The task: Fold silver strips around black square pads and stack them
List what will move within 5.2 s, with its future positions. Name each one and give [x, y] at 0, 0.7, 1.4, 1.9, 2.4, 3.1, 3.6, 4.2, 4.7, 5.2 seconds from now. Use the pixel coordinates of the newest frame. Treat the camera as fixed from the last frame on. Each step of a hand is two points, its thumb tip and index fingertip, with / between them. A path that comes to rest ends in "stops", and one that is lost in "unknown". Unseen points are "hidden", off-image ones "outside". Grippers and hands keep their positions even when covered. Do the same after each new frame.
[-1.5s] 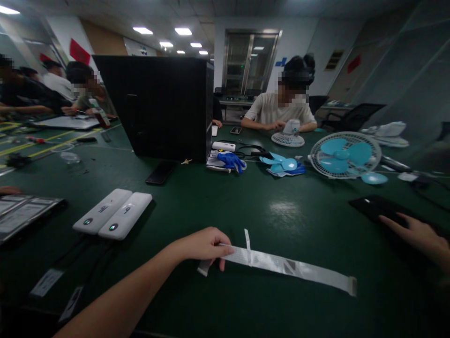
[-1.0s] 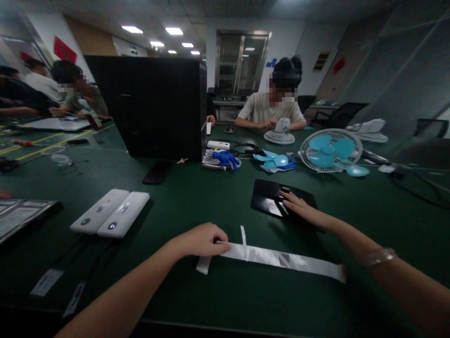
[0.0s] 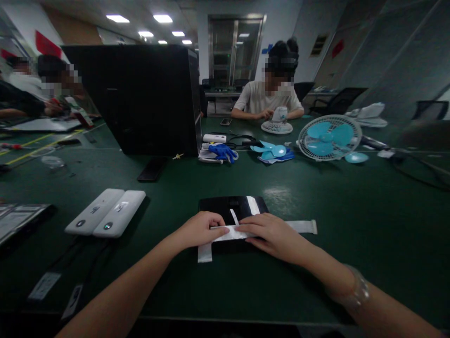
left hand: [228, 231]/[225, 234] [225, 228]/[220, 227] [224, 231]/[219, 231] [223, 224]/[219, 224] [220, 217]/[216, 221] [219, 219]/[208, 228] [223, 235]/[211, 231] [225, 234]/[219, 232] [223, 235]/[219, 235] [217, 208]/[213, 212]
right hand: [249, 241]/[235, 230] [250, 237]/[238, 231] [247, 243]/[235, 236] [246, 245]/[233, 228] [245, 251]/[235, 234] [246, 253]/[237, 215] [247, 252]/[235, 217] [245, 254]/[231, 220] [245, 251]/[234, 236] [247, 256]/[235, 229]

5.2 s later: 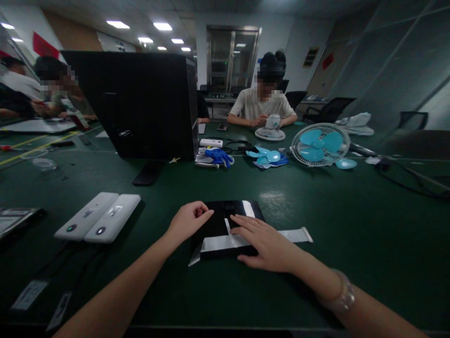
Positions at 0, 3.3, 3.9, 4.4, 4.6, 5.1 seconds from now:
silver ribbon strip: [246, 240] [254, 237] [255, 237] [256, 240] [257, 247] [247, 245]
black square pad: [229, 226] [397, 205] [342, 195] [313, 190] [304, 188] [229, 215]
left hand: [213, 211]/[208, 215] [222, 235]/[222, 241] [221, 234]/[221, 239] [221, 238]/[222, 243] [221, 241]/[218, 247] [216, 234]/[206, 240]
right hand: [241, 260]/[230, 232] [276, 215]/[272, 209] unknown

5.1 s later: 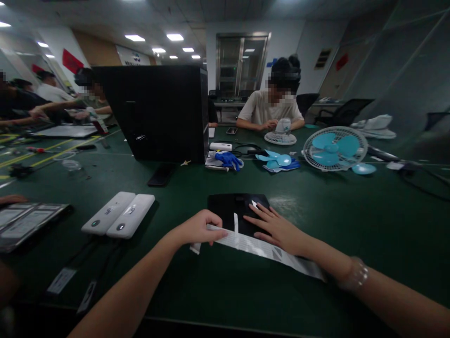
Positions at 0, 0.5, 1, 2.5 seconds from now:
silver ribbon strip: [259, 247] [251, 231] [253, 230] [255, 232]
left hand: [228, 234]/[218, 240] [230, 226]/[225, 235] [229, 230]/[222, 228] [213, 199]/[210, 206]
right hand: [256, 235]/[244, 216] [258, 244]/[241, 221] [257, 238]/[238, 230] [250, 248]/[239, 225]

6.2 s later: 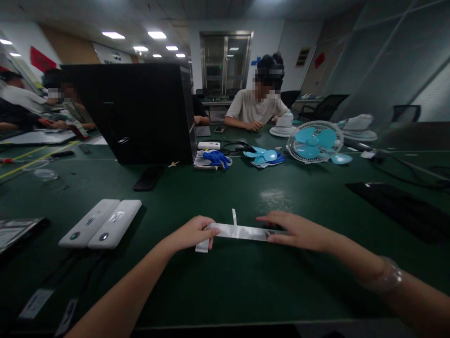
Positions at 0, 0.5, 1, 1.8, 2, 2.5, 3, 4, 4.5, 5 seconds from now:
silver ribbon strip: [255, 234] [256, 229] [255, 234] [256, 252] [257, 252] [248, 228] [250, 218] stops
black square pad: [397, 207] [398, 204] [339, 204] [239, 205] [231, 211] stops
left hand: [221, 231]/[219, 237] [220, 229]/[219, 231] [220, 235]/[222, 237] [220, 255]/[218, 255] [221, 255]/[218, 255] [219, 221]/[222, 225] [213, 216]/[213, 215] [203, 203]/[202, 212] [207, 211]/[203, 218] [209, 217]/[205, 221]
right hand: [272, 235]/[258, 215] [369, 197]/[381, 197] unknown

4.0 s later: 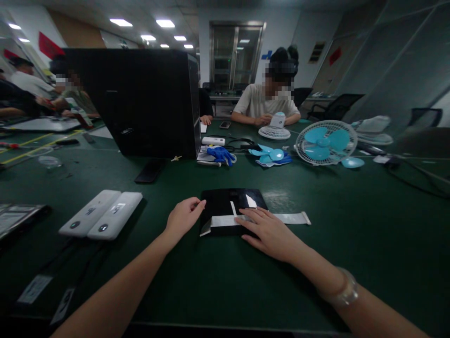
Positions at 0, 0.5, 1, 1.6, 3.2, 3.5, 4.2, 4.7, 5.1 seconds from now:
silver ribbon strip: [252, 220] [251, 219] [250, 220] [255, 217] hidden [368, 200] [259, 241] [262, 244] [262, 247]
black square pad: [234, 211] [234, 211] [234, 211] [237, 208] hidden [415, 211] [415, 211] [407, 208] [342, 204]
left hand: [205, 201]/[203, 209] [208, 208]/[205, 216] [210, 215]/[206, 219] [210, 209]/[204, 220] [210, 212]/[204, 223] [209, 210]/[204, 221] [222, 230]/[221, 235] [224, 235]/[222, 237] [224, 237]/[222, 238]
right hand: [245, 237]/[235, 219] [247, 236]/[240, 206] [244, 236]/[234, 207] [249, 233]/[239, 200] unknown

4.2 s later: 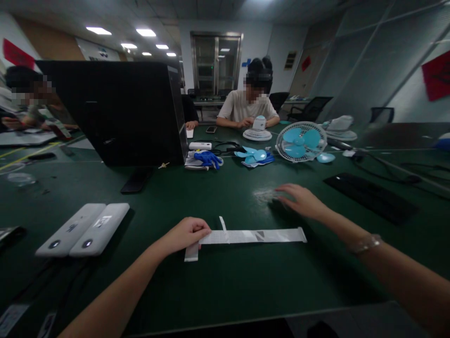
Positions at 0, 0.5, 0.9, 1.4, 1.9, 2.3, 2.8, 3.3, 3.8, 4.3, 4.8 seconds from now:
silver ribbon strip: [246, 237] [249, 240] [249, 242] [250, 247] [241, 231] [245, 221] stops
black square pad: [369, 197] [368, 194] [316, 195] [255, 197] [225, 212] stops
left hand: [211, 231]/[211, 236] [213, 235]/[211, 238] [213, 237]/[212, 239] [213, 242]/[211, 242] [214, 232]/[213, 235] [205, 215]/[210, 219] [206, 222]/[206, 218] [206, 222]/[205, 220] [207, 225]/[205, 225] [198, 207]/[197, 215] [198, 208]/[196, 215]
right hand: [282, 200]/[278, 192] [352, 194]/[366, 191] unknown

